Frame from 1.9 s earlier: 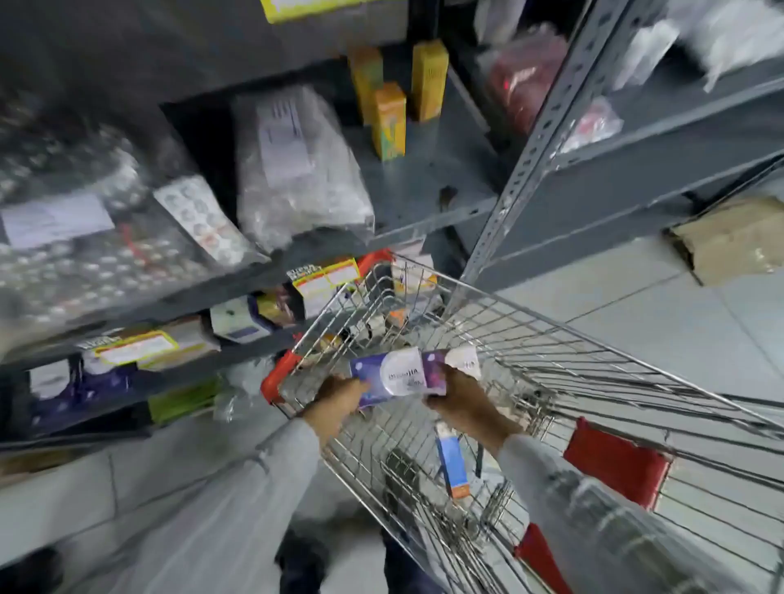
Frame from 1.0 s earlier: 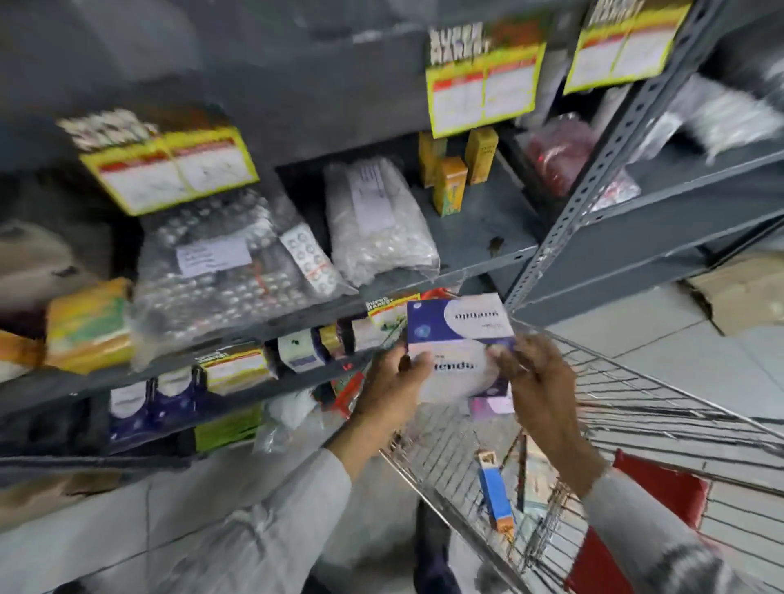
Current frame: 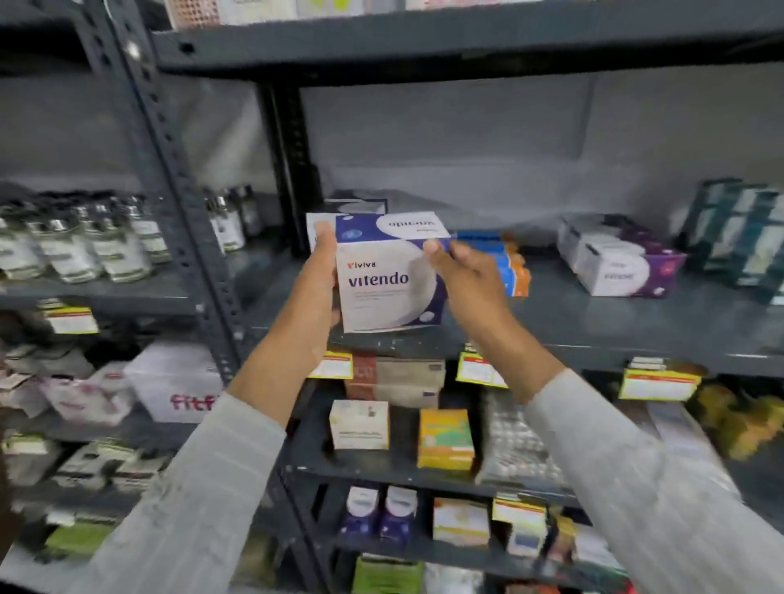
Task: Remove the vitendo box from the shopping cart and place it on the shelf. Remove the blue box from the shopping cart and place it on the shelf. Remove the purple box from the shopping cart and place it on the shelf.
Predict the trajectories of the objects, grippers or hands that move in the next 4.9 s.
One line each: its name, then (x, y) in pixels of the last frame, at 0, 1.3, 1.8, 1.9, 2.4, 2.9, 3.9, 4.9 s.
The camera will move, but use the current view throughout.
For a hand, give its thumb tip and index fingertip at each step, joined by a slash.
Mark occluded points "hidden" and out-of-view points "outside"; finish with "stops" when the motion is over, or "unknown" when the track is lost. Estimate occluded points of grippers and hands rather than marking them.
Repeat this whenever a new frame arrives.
white and indigo vitendo box: (390, 272) hidden hidden hidden hidden hidden (328, 275) (328, 275)
blue and orange Vivalyn box: outside outside outside outside outside outside (490, 306) hidden
left hand: (324, 219)/(376, 234) outside outside outside outside (766, 516)/(730, 454) (469, 315)/(441, 292) outside
right hand: (425, 246)/(423, 272) outside outside outside outside outside (523, 309)/(513, 285) outside

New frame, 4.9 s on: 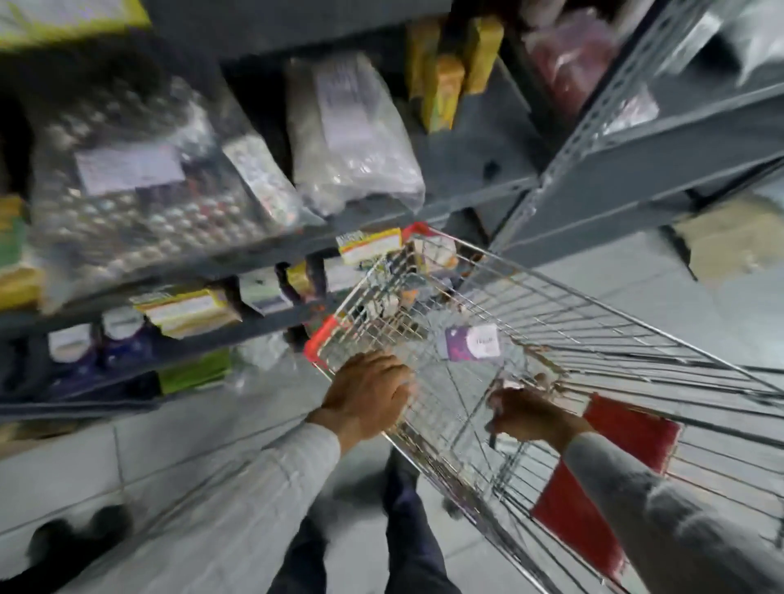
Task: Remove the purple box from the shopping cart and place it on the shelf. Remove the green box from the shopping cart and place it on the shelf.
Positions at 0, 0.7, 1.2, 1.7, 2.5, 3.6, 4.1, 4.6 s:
purple and white virest box: (472, 342) (464, 343) (476, 306) hidden outside stops
green and white slim box: (506, 423) (506, 423) (506, 423) hidden hidden (507, 405) (485, 361) outside
left hand: (408, 386)/(405, 379) (407, 381)/(402, 350) (386, 339)/(391, 286) outside unknown
right hand: (485, 433)/(488, 415) (483, 363)/(471, 326) (501, 361)/(505, 271) unknown

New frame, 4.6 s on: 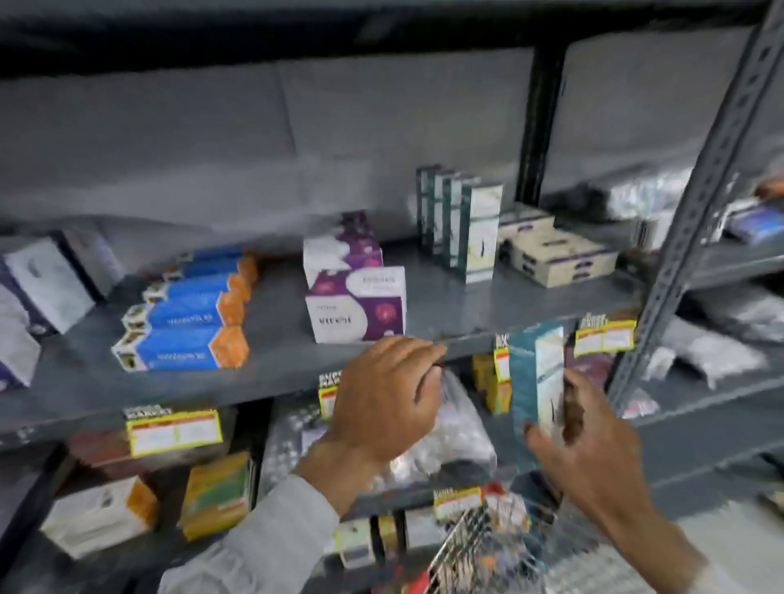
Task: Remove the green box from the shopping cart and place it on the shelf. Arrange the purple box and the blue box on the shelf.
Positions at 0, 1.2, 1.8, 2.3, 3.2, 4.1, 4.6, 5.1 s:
green and white slim box: (538, 386) (500, 249) stops
left hand: (434, 369)/(441, 349) (481, 348)/(460, 309) (483, 344)/(464, 306) (313, 362)/(295, 340) (308, 364)/(294, 350) (241, 374)/(246, 356) (55, 399)/(71, 382) (58, 401)/(72, 381)
right hand: (525, 431)/(547, 383) (483, 290)/(519, 273) (485, 286)/(521, 261) (373, 322)/(398, 267) (371, 304)/(371, 262) (376, 296)/(395, 251) (202, 354)/(212, 323) (208, 345)/(201, 322)

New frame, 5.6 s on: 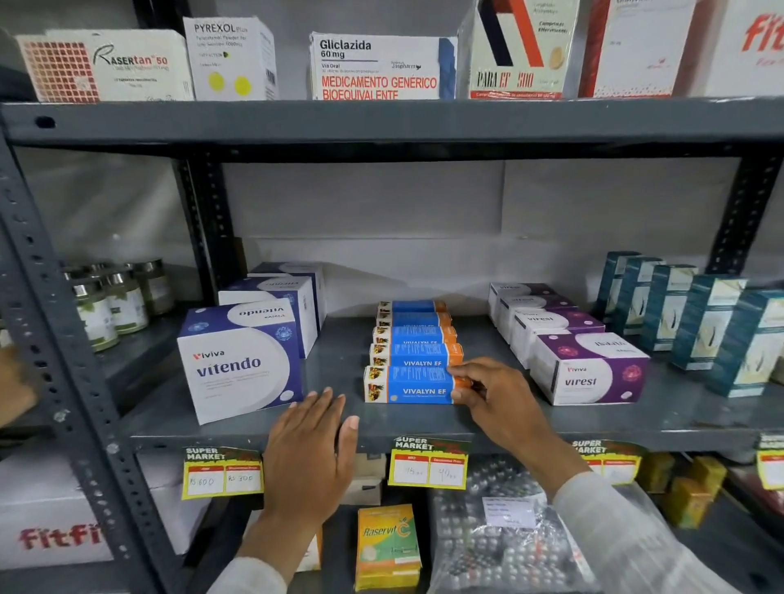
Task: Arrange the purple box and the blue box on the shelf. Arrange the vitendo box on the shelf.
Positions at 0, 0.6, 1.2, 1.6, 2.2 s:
left hand: (350, 421)/(341, 403) (350, 417)/(340, 398) (158, 390)/(138, 366) (136, 343)/(212, 343) (145, 335)/(210, 339)
right hand: (456, 392)/(451, 367) (461, 392)/(450, 366) (331, 369)/(333, 341) (260, 352)/(268, 346) (272, 351)/(259, 357)

